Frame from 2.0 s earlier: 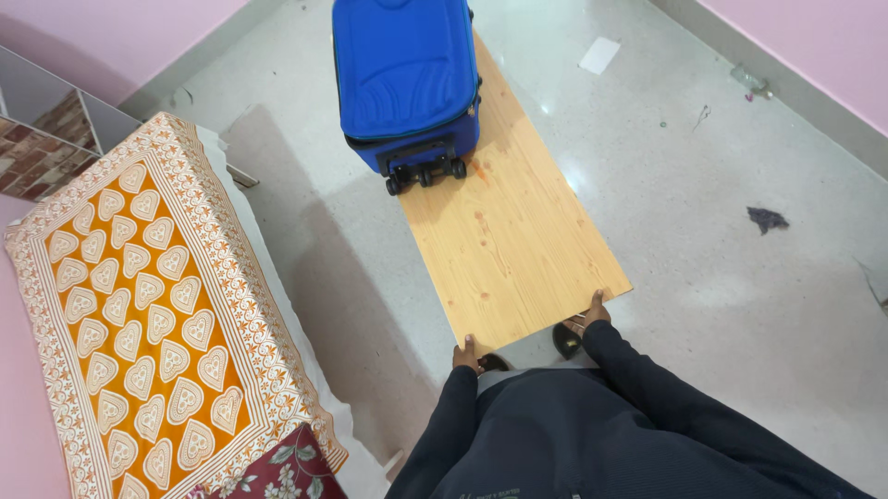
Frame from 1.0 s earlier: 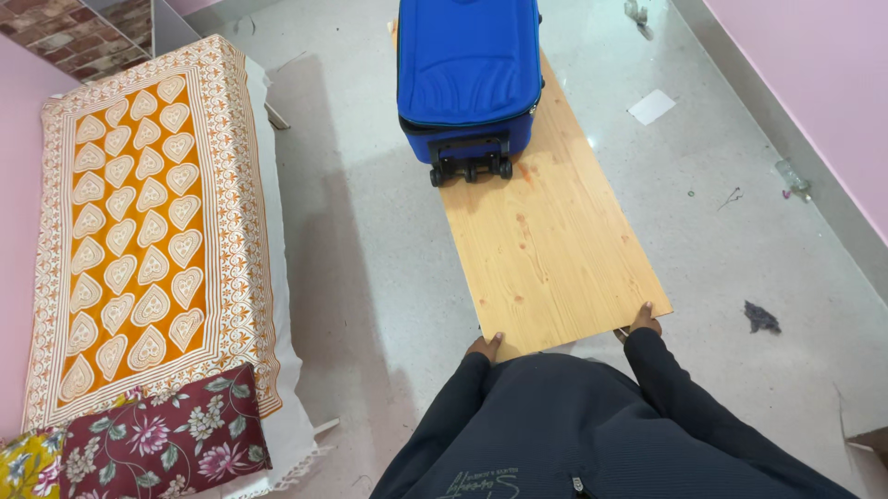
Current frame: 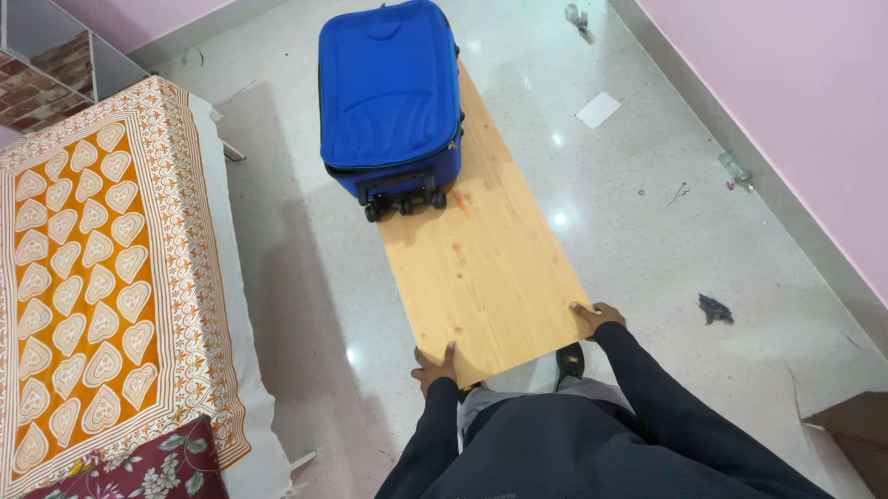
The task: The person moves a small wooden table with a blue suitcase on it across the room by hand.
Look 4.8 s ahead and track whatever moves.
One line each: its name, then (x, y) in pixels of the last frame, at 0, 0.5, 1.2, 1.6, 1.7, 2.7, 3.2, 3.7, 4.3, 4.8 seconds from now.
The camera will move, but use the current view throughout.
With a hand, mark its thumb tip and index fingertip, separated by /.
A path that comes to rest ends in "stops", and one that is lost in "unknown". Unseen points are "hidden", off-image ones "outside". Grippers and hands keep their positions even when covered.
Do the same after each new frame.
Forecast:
light wooden table: (455, 222) (457, 214) (488, 199) (487, 210) (490, 208) (511, 189) stops
blue suitcase: (391, 100) (402, 108) (418, 96) (417, 101) (423, 99) (452, 110) stops
left hand: (452, 343)/(414, 347) (481, 337)/(439, 353) (575, 338)/(516, 342) (577, 349)/(517, 339) (576, 352)/(518, 340) (418, 364)/(416, 355) (348, 296)/(359, 291) (246, 179)/(259, 186) (266, 39)/(272, 50) (328, 29)/(335, 39)
right hand: (568, 302)/(584, 311) (600, 293)/(606, 295) (676, 248)/(685, 249) (684, 244)/(687, 246) (687, 248)/(691, 250) (473, 310)/(492, 278) (410, 271)/(414, 248) (310, 121)/(319, 102) (318, 67)/(347, 58) (343, 67)/(371, 65)

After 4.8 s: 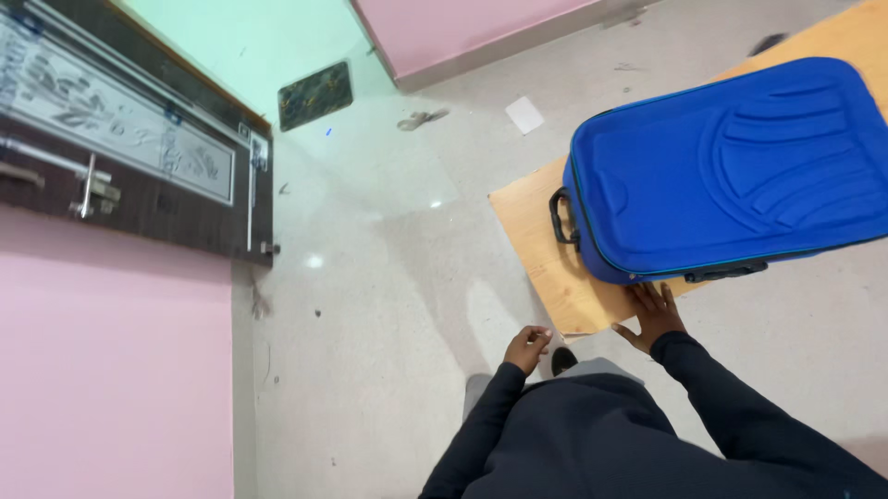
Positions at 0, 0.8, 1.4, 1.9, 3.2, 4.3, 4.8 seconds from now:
light wooden table: (742, 166) (742, 166) (742, 166) (756, 179) (740, 167) (707, 148) (694, 143)
blue suitcase: (724, 173) (724, 173) (724, 173) (716, 189) (700, 167) (668, 138) (650, 125)
left hand: (552, 335)/(547, 335) (521, 322)/(524, 312) (528, 211)/(530, 235) (513, 165)/(513, 200) (526, 167)/(530, 134) (507, 109)/(502, 116) (499, 87)/(495, 86)
right hand: (614, 325)/(626, 281) (558, 315)/(590, 305) (583, 297)/(634, 297) (600, 279)/(616, 318) (591, 260)/(599, 290) (544, 223)/(540, 260) (529, 202)/(524, 238)

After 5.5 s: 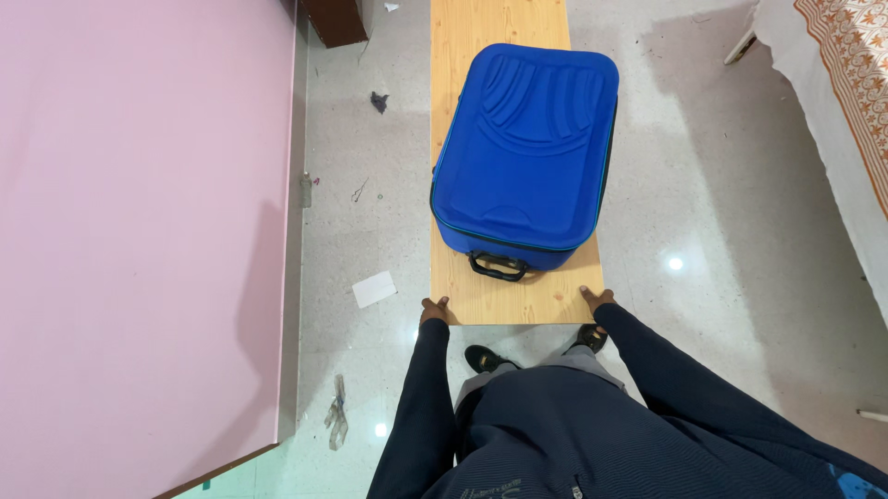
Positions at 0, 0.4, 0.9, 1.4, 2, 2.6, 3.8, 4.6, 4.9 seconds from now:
light wooden table: (508, 136) (511, 156) (506, 146) (500, 157) stops
blue suitcase: (526, 155) (537, 179) stops
left hand: (446, 291)/(431, 302) (457, 323)/(441, 334) (480, 376)/(454, 372) (607, 367)/(573, 333) (690, 300)/(646, 265) (699, 273)/(661, 266) (656, 2)/(648, 14) outside (535, 1)/(543, 4)
right hand: (575, 279)/(602, 291) (588, 314)/(616, 326) (604, 324)/(614, 319) (611, 332)/(617, 317) (701, 298)/(691, 300) (785, 244)/(781, 251) outside outside outside

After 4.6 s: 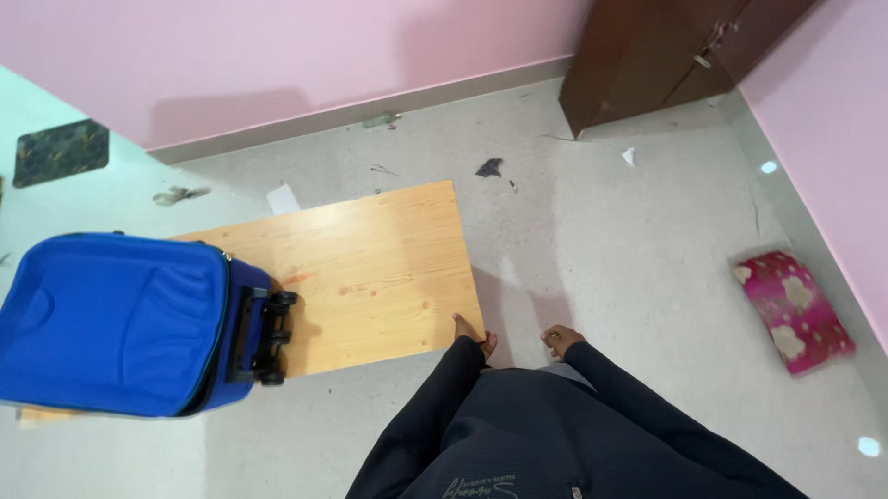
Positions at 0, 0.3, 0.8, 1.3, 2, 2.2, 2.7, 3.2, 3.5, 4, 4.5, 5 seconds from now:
light wooden table: (271, 298) (271, 298) (271, 298) (316, 306) (300, 300) (297, 290) (289, 288) (291, 261) (284, 265) (299, 267) (300, 255) (300, 255)
blue suitcase: (128, 326) (128, 326) (128, 326) (169, 323) (129, 297) (132, 283) (133, 275) (153, 245) (153, 248) (165, 240) (169, 285) (169, 285)
left hand: (449, 306)/(485, 323) (447, 315)/(471, 328) (461, 317)/(472, 333) (444, 325)/(467, 346) (432, 301)/(457, 318) (430, 280)/(454, 297) (429, 276)/(454, 298) (434, 231)/(457, 253) (435, 230)/(453, 260) (453, 238)/(465, 264) (524, 222)/(501, 241) (507, 268)/(487, 276)
right hand: (534, 332)/(539, 334) (462, 252)/(461, 219) (446, 249)/(417, 222) (453, 238)/(421, 216) (424, 196)/(386, 171) (414, 180)/(378, 159) (403, 171)/(399, 174) (383, 127)/(400, 126) (383, 131)/(393, 125) (404, 126)/(413, 120) (432, 130)/(418, 111) (471, 264)/(436, 242)

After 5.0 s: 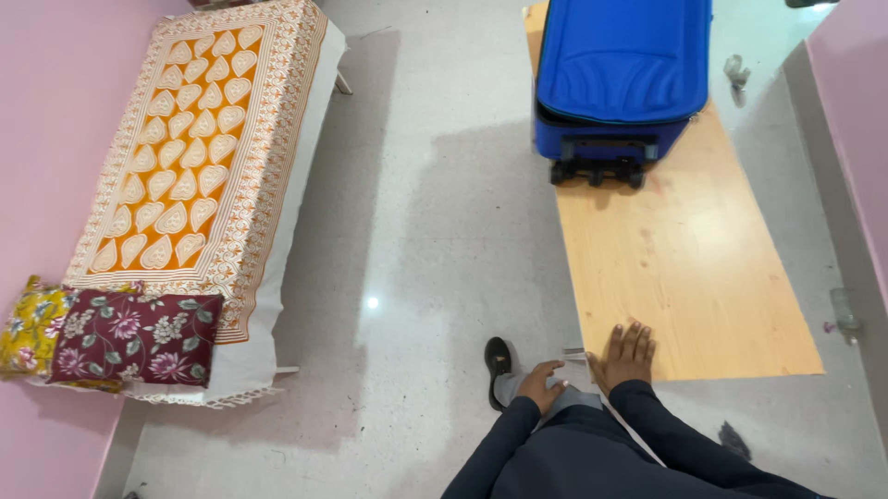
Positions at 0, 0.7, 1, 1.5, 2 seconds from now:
left hand: (569, 383)/(565, 360) (395, 290)/(391, 297) (388, 227)/(385, 237) (392, 53)/(394, 61) outside
right hand: (582, 345)/(616, 314) (432, 214)/(439, 203) (442, 129)/(449, 121) (495, 45)/(515, 23) outside

